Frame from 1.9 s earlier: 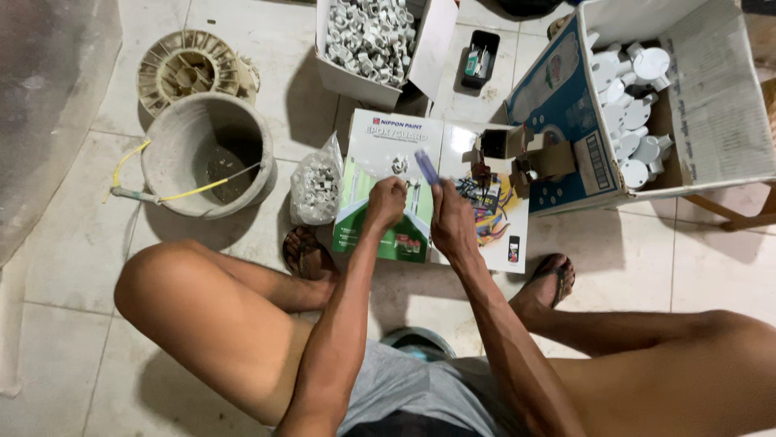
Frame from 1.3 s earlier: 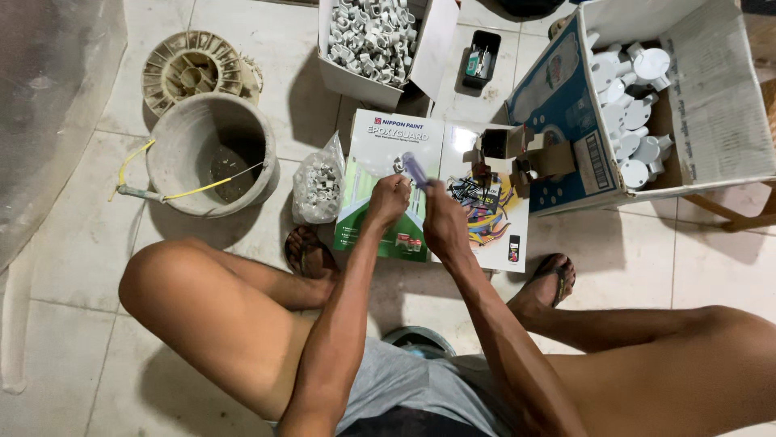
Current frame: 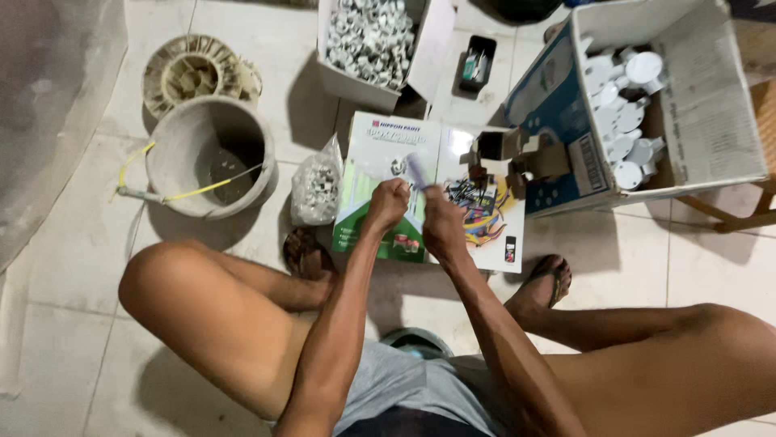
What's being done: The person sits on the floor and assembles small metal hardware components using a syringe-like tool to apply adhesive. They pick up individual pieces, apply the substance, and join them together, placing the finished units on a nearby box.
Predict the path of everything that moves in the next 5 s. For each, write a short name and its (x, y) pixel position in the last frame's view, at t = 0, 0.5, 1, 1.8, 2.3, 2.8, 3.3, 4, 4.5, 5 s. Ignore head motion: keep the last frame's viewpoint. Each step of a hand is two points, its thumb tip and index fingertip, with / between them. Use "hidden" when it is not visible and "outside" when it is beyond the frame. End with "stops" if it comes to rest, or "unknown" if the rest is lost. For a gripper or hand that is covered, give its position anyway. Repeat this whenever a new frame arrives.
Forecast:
screwdriver with translucent blue handle: (421, 178) (424, 174) (420, 184) (411, 189) (415, 182) (426, 172) (419, 205) (426, 211) stops
small white plastic clip: (407, 187) (406, 187) (405, 186) (402, 185) (405, 186) (404, 183) (402, 179) (417, 195) (430, 205) (411, 124)
left hand: (405, 189)/(408, 201) (406, 184)/(405, 202) (401, 187)/(409, 199) (404, 190)/(406, 200) (402, 185)/(408, 196) (399, 184)/(407, 192) (397, 159)/(408, 184) (423, 174)/(428, 192) (382, 176)/(383, 187) (382, 189)/(384, 196)
right hand: (426, 198)/(421, 201) (434, 189)/(430, 203) (427, 203)/(420, 204) (419, 195)/(415, 213) (420, 204)/(415, 209) (439, 182)/(423, 195) (419, 209)/(432, 210) (413, 195)/(416, 185) (424, 196)/(426, 190) (395, 128)/(406, 116)

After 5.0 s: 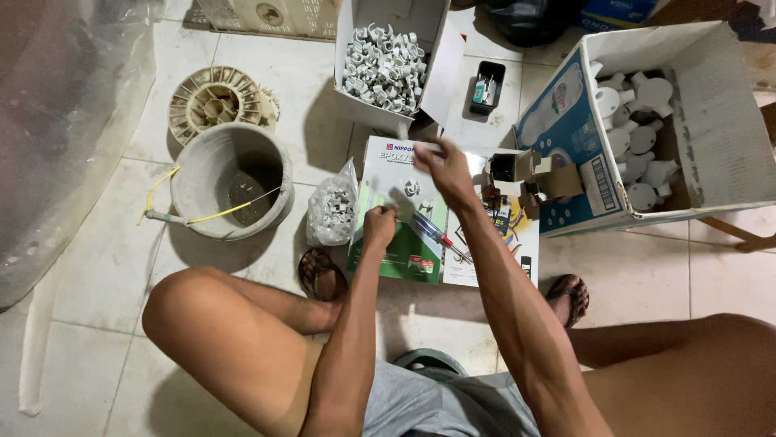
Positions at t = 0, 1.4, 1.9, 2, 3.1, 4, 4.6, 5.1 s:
small white plastic clip: hidden (423, 202) (442, 209) (441, 209) (436, 216) stops
left hand: (395, 211)/(397, 217) (421, 205)/(425, 202) (438, 207)/(443, 208) (439, 208)/(444, 207) (436, 213)/(437, 218) stops
right hand: (409, 152)/(420, 140) (464, 222)/(461, 214) (458, 198)/(457, 196) (458, 199)/(457, 195) (445, 207)/(444, 206) (448, 208)/(449, 207) (446, 211)/(446, 211) (440, 212)/(442, 213)

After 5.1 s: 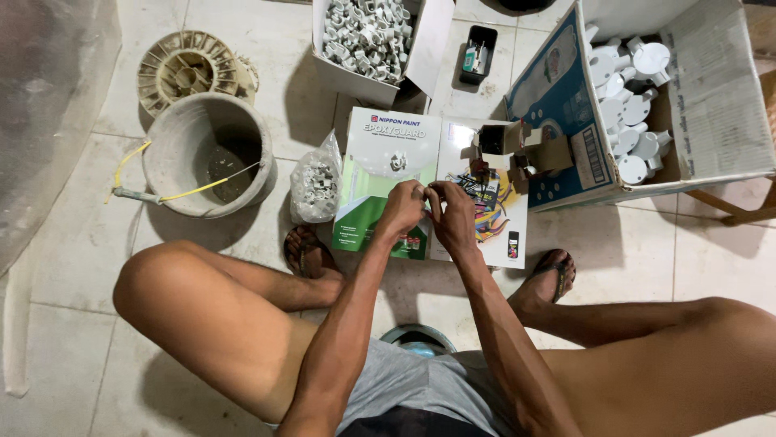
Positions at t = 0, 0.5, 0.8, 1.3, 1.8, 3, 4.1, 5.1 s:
screwdriver with translucent blue handle: (428, 214) (432, 190) (420, 177) (428, 180) (417, 176) (439, 169) (426, 172) (431, 170)
small white plastic clip: (424, 193) (402, 175) (404, 181) (404, 184) stops
left hand: (418, 186)/(427, 193) (398, 178)/(407, 182) (402, 178)/(410, 186) (404, 184)/(412, 191) (407, 188)/(414, 196) (404, 185)/(411, 193) (404, 185)/(411, 193) (403, 192)/(407, 201)
right hand: (426, 188)/(428, 188) (438, 208)/(439, 202) (424, 194)/(427, 187) (436, 194)/(432, 200) (427, 194)/(421, 195) (450, 190)/(439, 184) (437, 190)/(429, 191) (443, 202)/(437, 180)

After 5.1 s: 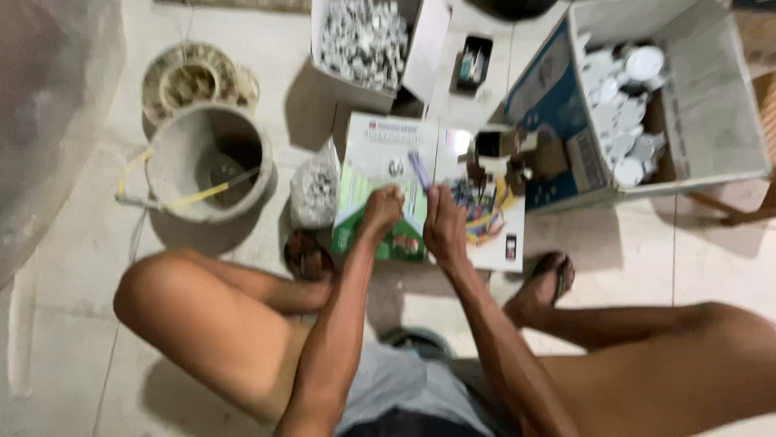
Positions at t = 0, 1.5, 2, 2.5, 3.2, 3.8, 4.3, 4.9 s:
screwdriver with translucent blue handle: (423, 176) (417, 220) stops
small white plastic clip: (400, 194) (397, 173) (414, 187) (413, 193) hidden hidden hidden hidden
left hand: (398, 198)/(403, 206) (386, 154)/(404, 182) (409, 164)/(414, 192) (413, 165)/(417, 183) (382, 193)/(382, 199) (397, 182)/(388, 160) (399, 187)/(396, 180) (389, 191)/(396, 179)
right hand: (436, 207)/(430, 186) (420, 223)/(429, 219) (423, 187)/(425, 175) (417, 193)/(421, 191) (421, 213)/(424, 218) (473, 184)/(475, 180) (460, 209)/(462, 200) (460, 210)/(461, 202)

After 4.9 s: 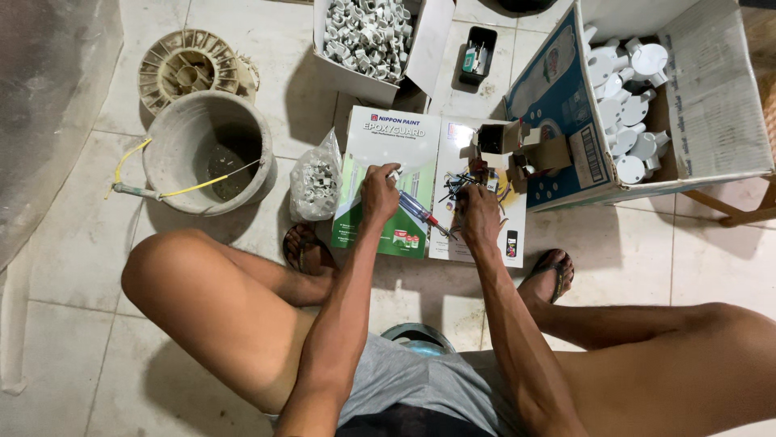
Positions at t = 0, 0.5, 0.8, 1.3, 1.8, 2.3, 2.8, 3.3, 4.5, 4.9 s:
small white plastic clip: (394, 175) (395, 177) (421, 186) (414, 182) (423, 182) (428, 184) (429, 185) (425, 181) (413, 184) (412, 183)
left hand: (391, 182)/(398, 170) (405, 183)/(405, 174) (415, 194)/(422, 180) (414, 185)/(417, 173) (422, 186)/(426, 172) (425, 187)/(428, 176) (429, 189)/(429, 177) (427, 186)/(423, 173) (407, 199)/(414, 192) (412, 195)/(416, 196)
right hand: (463, 203)/(464, 195) (462, 185)/(465, 181) (432, 186)/(432, 180) (436, 183)/(435, 178) (444, 171)/(442, 166) (436, 173)/(436, 169) (438, 170)/(436, 165) (437, 173)/(435, 167) (416, 186)/(417, 190) (418, 184)/(418, 185)

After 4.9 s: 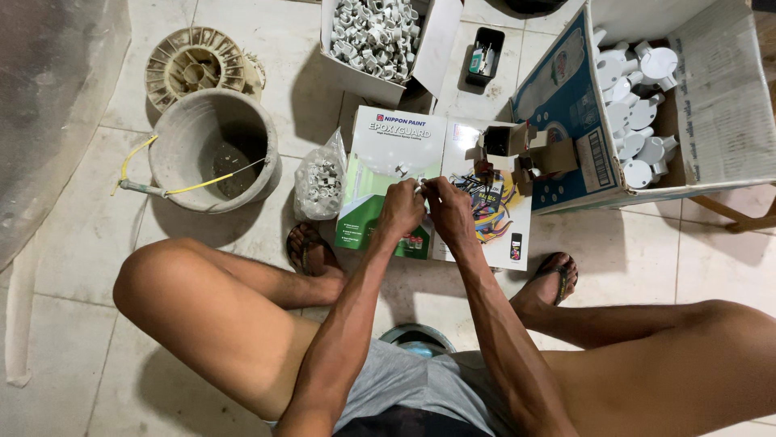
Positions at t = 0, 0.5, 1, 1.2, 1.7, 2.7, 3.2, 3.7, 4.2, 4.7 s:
screwdriver with translucent blue handle: (427, 215) (423, 215) (420, 214) (430, 198) (417, 190) (412, 182) (411, 189) (402, 197) (424, 193) (421, 216)
small white plastic clip: (420, 186) (420, 188) (401, 180) (397, 179) (402, 198) (400, 202) (401, 200) (397, 192) (392, 182) (405, 187)
left hand: (418, 197)/(423, 198) (423, 197)/(430, 196) (396, 176)/(406, 183) (391, 177)/(401, 185) (398, 197)/(408, 200) (395, 197)/(408, 209) (397, 200)/(408, 204) (397, 198)/(405, 204) (386, 163)/(401, 176) (400, 154)/(409, 187)
right hand: (425, 187)/(425, 187) (422, 190)/(423, 189) (427, 225)/(434, 211) (437, 205)/(440, 208) (419, 202)/(424, 191) (417, 198)/(415, 195) (417, 198)/(417, 203) (411, 206)/(415, 209) (430, 200)/(433, 197) (421, 191)/(421, 182)

